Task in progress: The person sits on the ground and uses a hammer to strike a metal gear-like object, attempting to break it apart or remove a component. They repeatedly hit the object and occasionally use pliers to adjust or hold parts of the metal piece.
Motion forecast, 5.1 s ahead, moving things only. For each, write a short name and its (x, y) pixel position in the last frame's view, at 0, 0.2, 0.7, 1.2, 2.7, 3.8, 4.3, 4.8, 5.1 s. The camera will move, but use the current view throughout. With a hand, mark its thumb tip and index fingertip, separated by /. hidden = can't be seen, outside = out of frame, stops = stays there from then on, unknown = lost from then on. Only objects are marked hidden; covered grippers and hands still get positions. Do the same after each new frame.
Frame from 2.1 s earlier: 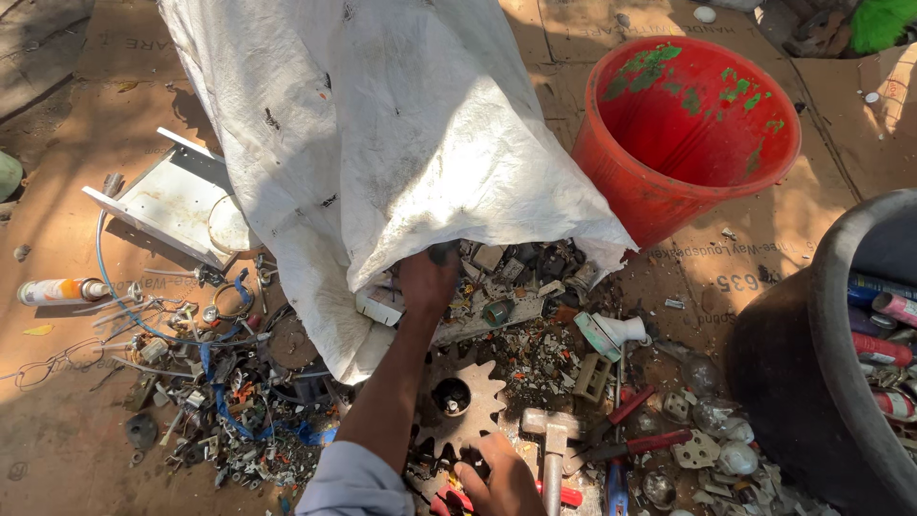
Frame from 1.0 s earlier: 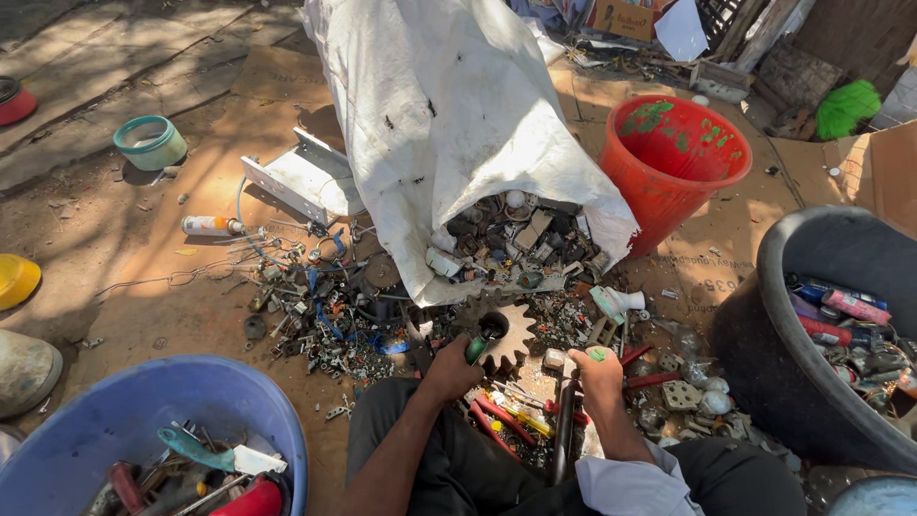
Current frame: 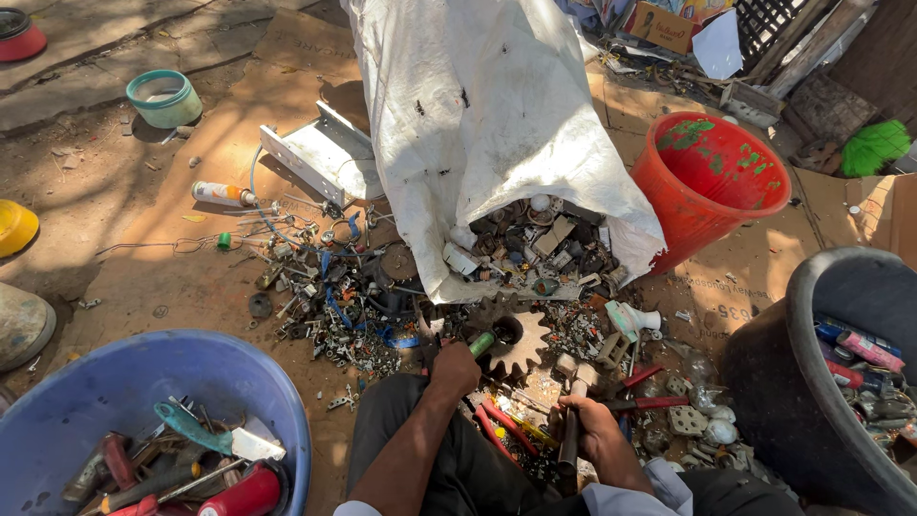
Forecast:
metal hammer: (573, 413) (579, 392) (538, 375) (524, 364) (540, 364) (550, 390) (555, 402) (558, 395) (558, 395)
small green bottle: (480, 344) (482, 340) (480, 343) (478, 342) (481, 342) (472, 336) (511, 350) (779, 325) (873, 344)
small black and metal bottle top: hidden hidden hidden hidden hidden (497, 333) (501, 334) (505, 336) (511, 344)
left hand: (472, 369)/(464, 366) (470, 364)/(466, 359) (467, 368)/(458, 354) (470, 361)/(465, 358) (469, 354)/(461, 342) (467, 352)/(467, 334) (519, 381)/(501, 366) (507, 345)/(500, 336) (492, 332)/(488, 334)
right hand: (560, 393)/(558, 400) (562, 391)/(567, 398) (519, 379)/(531, 384) (515, 371)/(528, 382) (528, 365)/(538, 381) (535, 389)/(535, 400) (533, 394)/(544, 382) (752, 359)/(735, 348) (597, 356)/(591, 350)

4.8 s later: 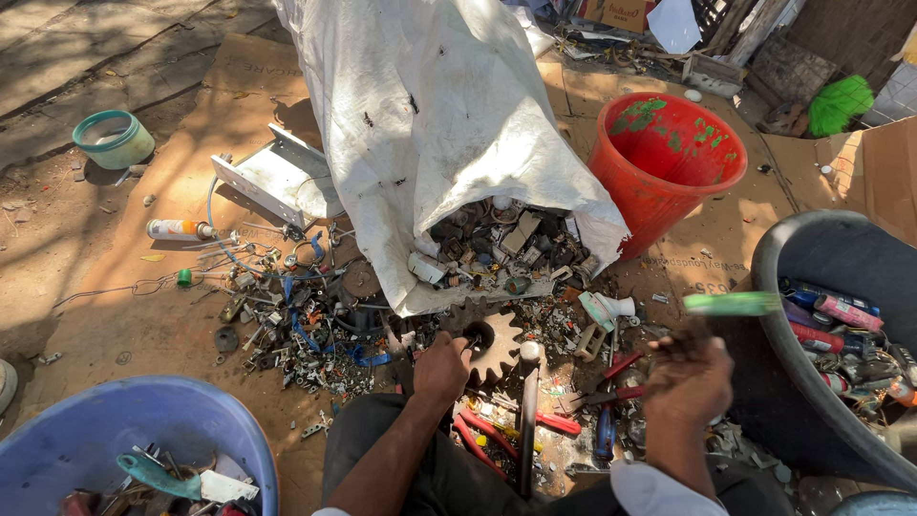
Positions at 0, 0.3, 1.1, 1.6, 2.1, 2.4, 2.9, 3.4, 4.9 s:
metal hammer: (529, 401) (529, 401) (529, 401) (529, 401) (523, 396) (526, 396) (529, 383) (498, 368) (493, 368)
small green bottle: (731, 304) (819, 313) hidden hidden hidden hidden hidden hidden hidden
small black and metal bottle top: (467, 345) (473, 353) (491, 377) (490, 380) (458, 361) (450, 358) stops
left hand: (469, 354)/(463, 346) (456, 342)/(454, 344) (489, 382)/(483, 368) (477, 383)/(479, 384) (456, 364)/(456, 356) (446, 361)/(443, 364) stops
right hand: (703, 342)/(685, 334) (560, 354)/(554, 350) (507, 378)/(504, 371) (496, 381)/(494, 372) (520, 379)/(532, 359) (513, 414)/(531, 420) (512, 385)/(521, 389) (484, 374)/(491, 364) (478, 376)/(495, 374)

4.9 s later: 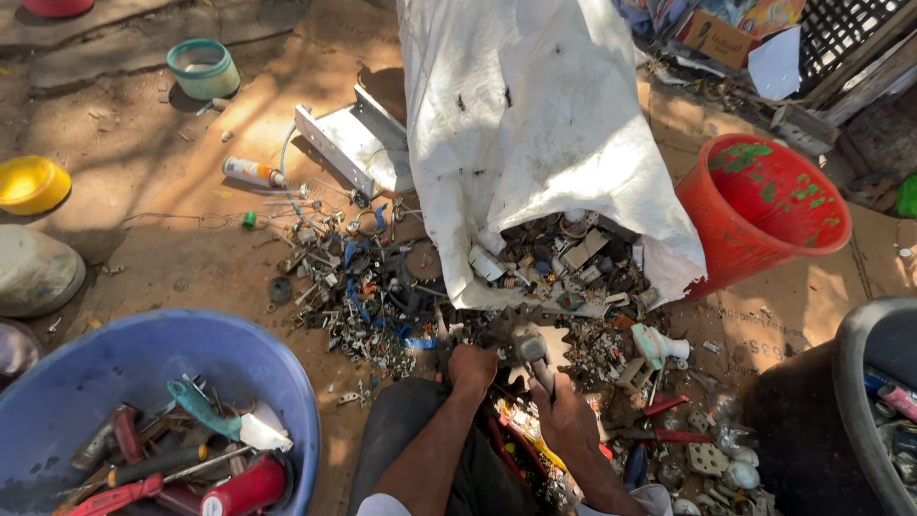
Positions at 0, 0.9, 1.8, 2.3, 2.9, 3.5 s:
metal hammer: (546, 383) (553, 397) (634, 432) stops
small black and metal bottle top: (500, 354) (516, 345) (567, 434) (578, 417) (560, 417) (561, 416)
left hand: (488, 359)/(484, 367) (507, 351)/(507, 357) (559, 434)/(560, 451) (468, 351)/(456, 334) (555, 418)/(551, 410) (560, 418)/(561, 406)
right hand: (532, 388)/(547, 390) (552, 392)/(552, 406) (582, 428)/(573, 426) (576, 421)/(571, 414) (568, 424)/(562, 420) (571, 422)/(562, 416)

